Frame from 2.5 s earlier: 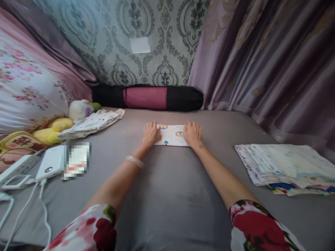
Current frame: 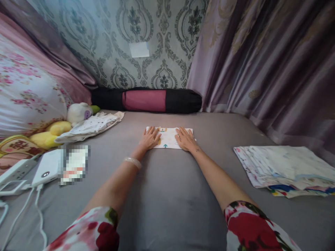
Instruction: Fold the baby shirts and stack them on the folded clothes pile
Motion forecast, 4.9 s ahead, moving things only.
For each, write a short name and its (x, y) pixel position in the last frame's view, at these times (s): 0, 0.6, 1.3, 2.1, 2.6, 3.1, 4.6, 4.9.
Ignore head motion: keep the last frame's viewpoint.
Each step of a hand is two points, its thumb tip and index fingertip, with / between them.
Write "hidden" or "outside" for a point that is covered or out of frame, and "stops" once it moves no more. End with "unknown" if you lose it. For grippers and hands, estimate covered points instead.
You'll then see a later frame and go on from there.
left hand: (160, 135)/(158, 129) (157, 133)/(152, 129) (164, 136)/(161, 130) (154, 135)/(152, 129) (145, 138)/(144, 134) (144, 138)/(144, 134) (146, 138)/(146, 132) (150, 141)/(151, 135)
right hand: (177, 136)/(177, 129) (181, 134)/(185, 129) (175, 135)/(178, 129) (167, 136)/(167, 129) (161, 134)/(162, 128) (157, 135)/(160, 128) (152, 133)/(152, 127) (155, 136)/(156, 130)

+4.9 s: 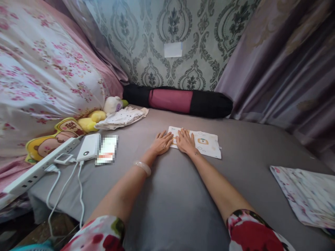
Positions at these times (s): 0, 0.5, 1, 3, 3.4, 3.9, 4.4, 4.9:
white baby shirt with orange lion print: (193, 142) (193, 142) (193, 142) (192, 141) (192, 141) (198, 128) (195, 147) (194, 152)
left hand: (172, 141)/(173, 135) (172, 142)/(173, 135) (172, 142)/(173, 135) (185, 132)/(184, 127) (178, 130)/(179, 128) (176, 117)/(180, 116) (171, 141)/(175, 142) (166, 156)/(172, 156)
right hand: (177, 136)/(179, 131) (184, 136)/(186, 130) (188, 138)/(189, 132) (206, 139)/(204, 137) (209, 137)/(207, 135) (219, 128)/(219, 124) (222, 153)/(212, 150) (221, 169)/(209, 161)

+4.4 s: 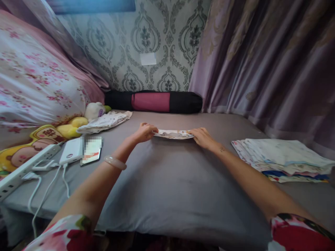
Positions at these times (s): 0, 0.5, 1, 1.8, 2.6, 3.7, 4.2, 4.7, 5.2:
left hand: (153, 133)/(157, 134) (151, 146)/(156, 147) (168, 135)/(169, 132) (168, 135)/(164, 132) (164, 136)/(159, 131) (157, 140)/(156, 136) (156, 140)/(156, 136) (155, 140)/(154, 136) (152, 139)/(150, 136)
right hand: (195, 136)/(188, 136) (196, 149)/(187, 145) (174, 136)/(171, 131) (178, 134)/(184, 131) (184, 135)/(186, 132) (183, 135)/(185, 132) (179, 134)/(180, 131) (173, 136)/(175, 132) (162, 135)/(164, 131)

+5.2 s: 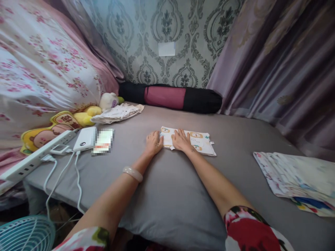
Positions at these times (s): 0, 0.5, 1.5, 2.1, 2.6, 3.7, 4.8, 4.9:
left hand: (162, 137)/(161, 133) (160, 136)/(159, 132) (154, 132)/(156, 131) (158, 135)/(161, 130) (165, 139)/(168, 134) (171, 142)/(169, 134) (171, 143)/(168, 135) unknown
right hand: (173, 135)/(175, 130) (171, 134)/(173, 130) (158, 133)/(160, 128) (165, 131)/(165, 126) (168, 135)/(169, 130) (182, 135)/(184, 131) (194, 138)/(195, 134) (194, 138)/(195, 134)

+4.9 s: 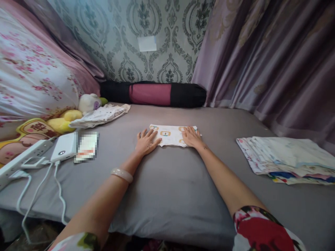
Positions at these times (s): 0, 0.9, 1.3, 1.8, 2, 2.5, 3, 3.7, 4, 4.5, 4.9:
white baby shirt with orange lion print: (173, 135) (173, 135) (173, 135) (173, 137) (174, 136) (192, 133) (268, 131) (322, 145) (313, 148) stops
right hand: (183, 132)/(184, 128) (188, 133)/(191, 128) (200, 132)/(200, 134) (194, 135)/(196, 135) (194, 135)/(196, 135) (208, 131)/(210, 131) (283, 125)/(286, 129) outside outside (322, 141)/(319, 143) (318, 145)/(311, 146)

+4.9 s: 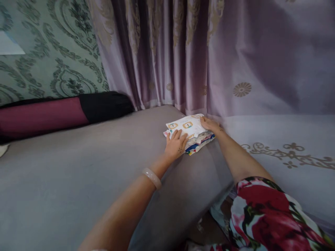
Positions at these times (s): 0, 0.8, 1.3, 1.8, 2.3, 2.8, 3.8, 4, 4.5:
left hand: (187, 140)/(187, 135) (133, 153)/(132, 144) (81, 161)/(81, 158) (76, 162)/(75, 159) (75, 162)/(74, 160) outside/(7, 171) outside outside outside
right hand: (202, 118)/(201, 119) (177, 123)/(180, 121) (177, 123)/(181, 121) (130, 143)/(131, 144) (95, 159)/(99, 160) (96, 160)/(100, 158) (97, 159)/(100, 159) (96, 159)/(100, 159) (93, 160)/(97, 159)

